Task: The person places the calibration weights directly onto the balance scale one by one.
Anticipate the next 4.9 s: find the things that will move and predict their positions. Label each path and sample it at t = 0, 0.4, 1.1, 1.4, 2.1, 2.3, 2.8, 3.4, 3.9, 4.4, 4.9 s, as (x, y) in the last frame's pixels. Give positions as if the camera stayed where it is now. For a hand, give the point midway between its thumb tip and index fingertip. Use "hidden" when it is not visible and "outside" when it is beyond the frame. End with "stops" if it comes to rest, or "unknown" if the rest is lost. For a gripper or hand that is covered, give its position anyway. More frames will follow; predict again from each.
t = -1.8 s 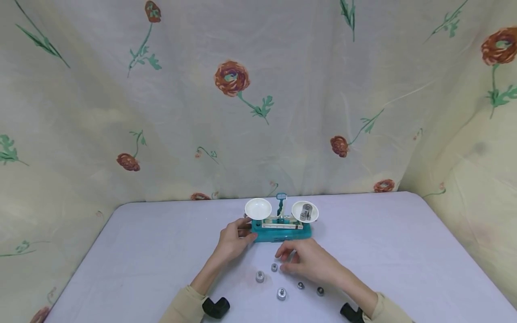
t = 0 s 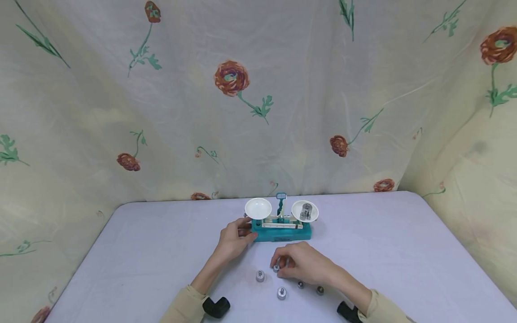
small silver calibration weight: (276, 267) (278, 268) (280, 257) (284, 252) (291, 247) (294, 244) (300, 233) (305, 221) (307, 218) (310, 214) (311, 214)
right hand: (279, 263) (280, 263) (283, 252) (286, 249) (293, 242) (296, 240) (301, 231) (307, 219) (310, 216) (314, 212) (316, 211)

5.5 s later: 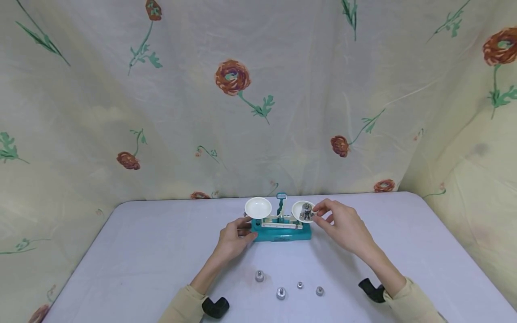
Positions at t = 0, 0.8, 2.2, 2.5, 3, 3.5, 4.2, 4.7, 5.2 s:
left hand: (259, 222) (260, 222) (258, 222) (257, 224) (259, 229) (259, 231) (262, 240) (265, 245) (268, 254)
right hand: (316, 211) (319, 209) (313, 221) stops

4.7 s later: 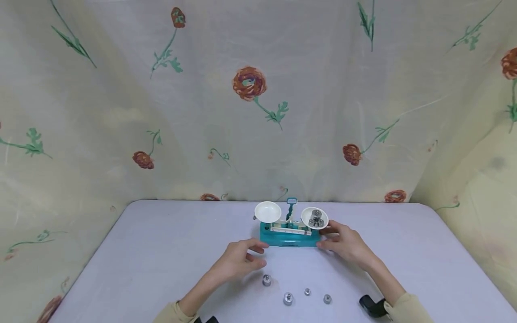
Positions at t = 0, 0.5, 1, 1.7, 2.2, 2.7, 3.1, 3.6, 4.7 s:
medium silver calibration weight: (267, 280) (267, 280) (267, 280) (267, 280) (266, 279) (265, 279) (262, 271) (256, 249) (260, 210)
left hand: (273, 249) (276, 258) (276, 266) (275, 272) (275, 274) (274, 272) (270, 267) (264, 245) (267, 207)

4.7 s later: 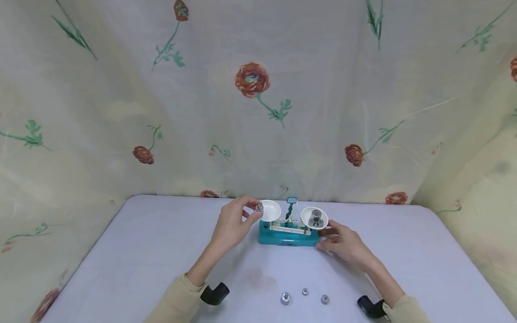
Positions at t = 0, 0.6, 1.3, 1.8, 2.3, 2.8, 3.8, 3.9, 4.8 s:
left hand: (267, 206) (271, 204) (271, 200) (273, 201) (273, 202) (272, 200) (268, 205) (269, 206) (280, 229)

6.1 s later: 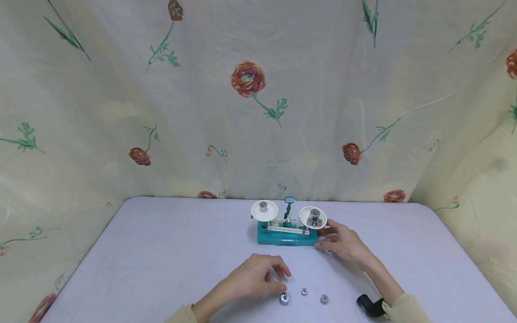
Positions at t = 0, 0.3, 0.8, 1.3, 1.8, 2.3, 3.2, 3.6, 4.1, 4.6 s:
medium silver calibration weight: (284, 299) (284, 299) (284, 299) (285, 298) (286, 298) (284, 294) (285, 272) (282, 257) (275, 245) (270, 230)
left hand: (292, 275) (291, 278) (291, 288) (292, 291) (292, 291) (291, 287) (292, 266) (289, 252) (282, 240) (277, 226)

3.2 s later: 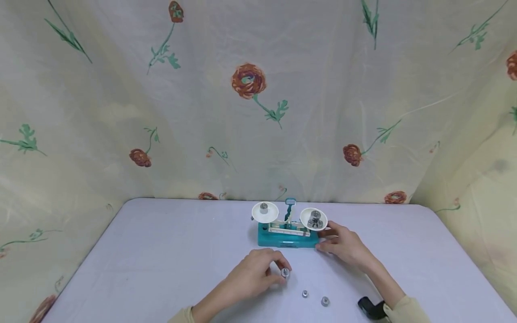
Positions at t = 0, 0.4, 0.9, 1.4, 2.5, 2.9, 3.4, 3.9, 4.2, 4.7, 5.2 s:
medium silver calibration weight: (285, 274) (282, 259) (276, 247) (270, 232) (261, 214) stops
left hand: (292, 268) (290, 254) (283, 241) (278, 228) (269, 211) (269, 209) (268, 209) (267, 208) (268, 208) (273, 213) (282, 224)

